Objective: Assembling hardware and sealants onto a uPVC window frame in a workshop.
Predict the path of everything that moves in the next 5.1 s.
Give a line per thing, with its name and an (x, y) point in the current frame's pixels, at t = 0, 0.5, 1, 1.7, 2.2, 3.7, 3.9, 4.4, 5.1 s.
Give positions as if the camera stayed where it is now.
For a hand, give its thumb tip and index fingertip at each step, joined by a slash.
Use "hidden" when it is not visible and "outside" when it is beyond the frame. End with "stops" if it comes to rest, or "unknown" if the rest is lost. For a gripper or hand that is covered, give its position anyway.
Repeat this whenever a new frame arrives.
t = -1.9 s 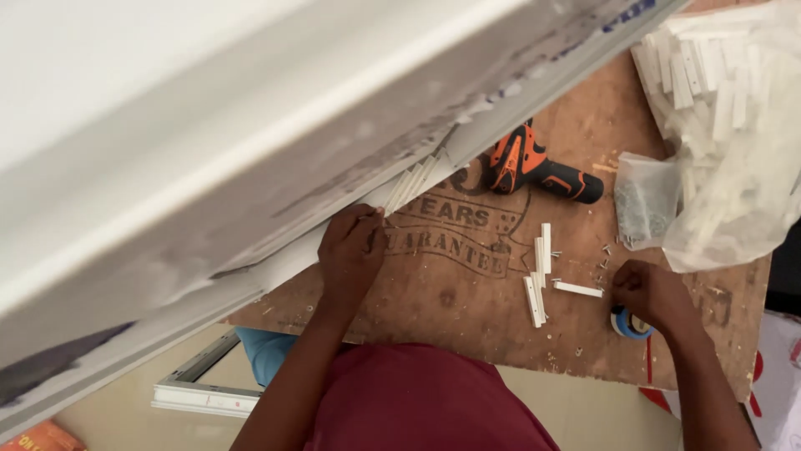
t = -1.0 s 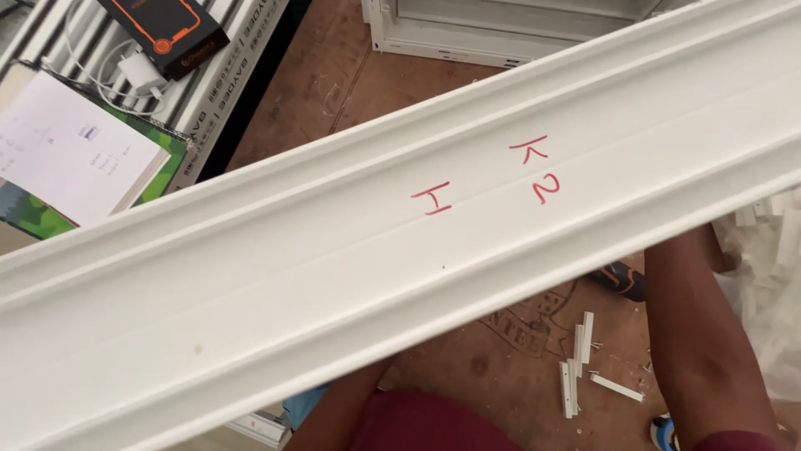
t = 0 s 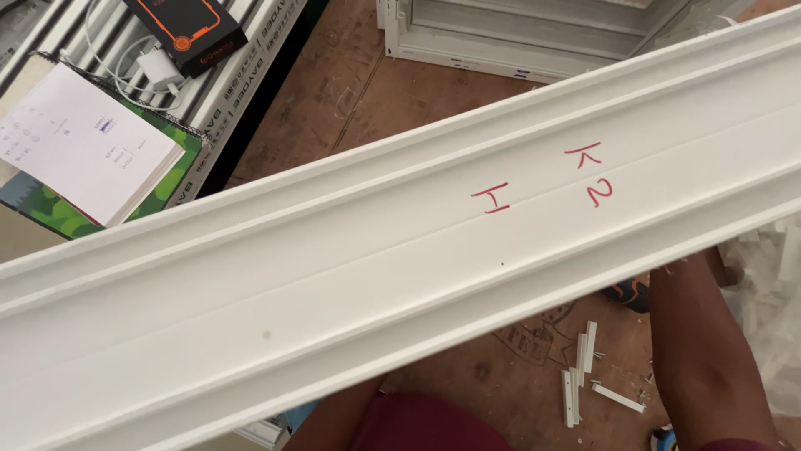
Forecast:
orange and black cordless drill: (628, 294) (628, 294) (574, 270) (497, 351) hidden (198, 419) (218, 408) (134, 416) hidden
left hand: (398, 309)/(397, 296) (425, 290)/(426, 274) (434, 290)/(437, 273) (435, 285)/(431, 277) (418, 319)/(414, 312) (405, 341)/(403, 334) (406, 340)/(403, 335) (414, 312)/(412, 307) (431, 280)/(430, 276)
right hand: (611, 230)/(620, 208) (602, 240)/(609, 212) (588, 272)/(597, 228) (578, 339)/(604, 317) (540, 287)/(564, 259) (519, 294)/(525, 299) (519, 293)/(527, 298) (501, 289)/(516, 298) (484, 283)/(519, 279)

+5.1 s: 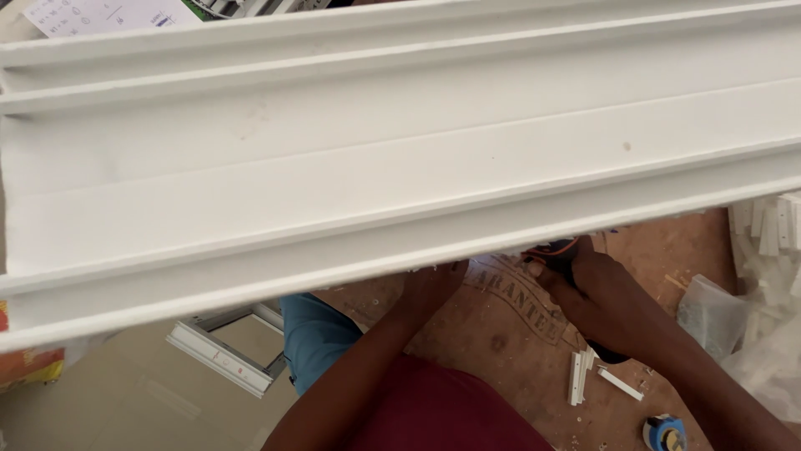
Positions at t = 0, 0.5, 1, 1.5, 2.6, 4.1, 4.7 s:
orange and black cordless drill: (559, 254) (552, 258) (563, 251) (576, 345) (519, 373) (524, 373) (539, 343)
small metal screw: hidden hidden hidden hidden hidden (579, 302) (576, 248)
left hand: (453, 259)/(453, 255) (456, 256)/(456, 246) (467, 256)/(474, 231) (489, 288)/(495, 266) (521, 372)/(524, 319) (522, 381)/(532, 319) (556, 339)/(536, 292)
right hand: (532, 267)/(563, 271) (528, 276)/(556, 247) (559, 289)/(586, 253) (565, 377)/(596, 349) (650, 416)/(652, 405) (591, 305)/(593, 272) (545, 378)/(568, 327)

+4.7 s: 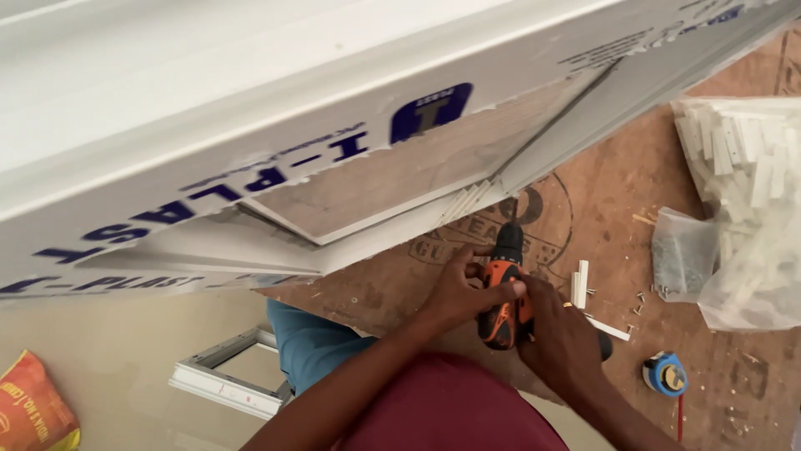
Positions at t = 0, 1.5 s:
orange and black cordless drill: (506, 298) (514, 190)
left hand: (514, 287)/(494, 253) (448, 250)/(434, 206)
right hand: (520, 331)/(529, 277) (491, 207)/(520, 194)

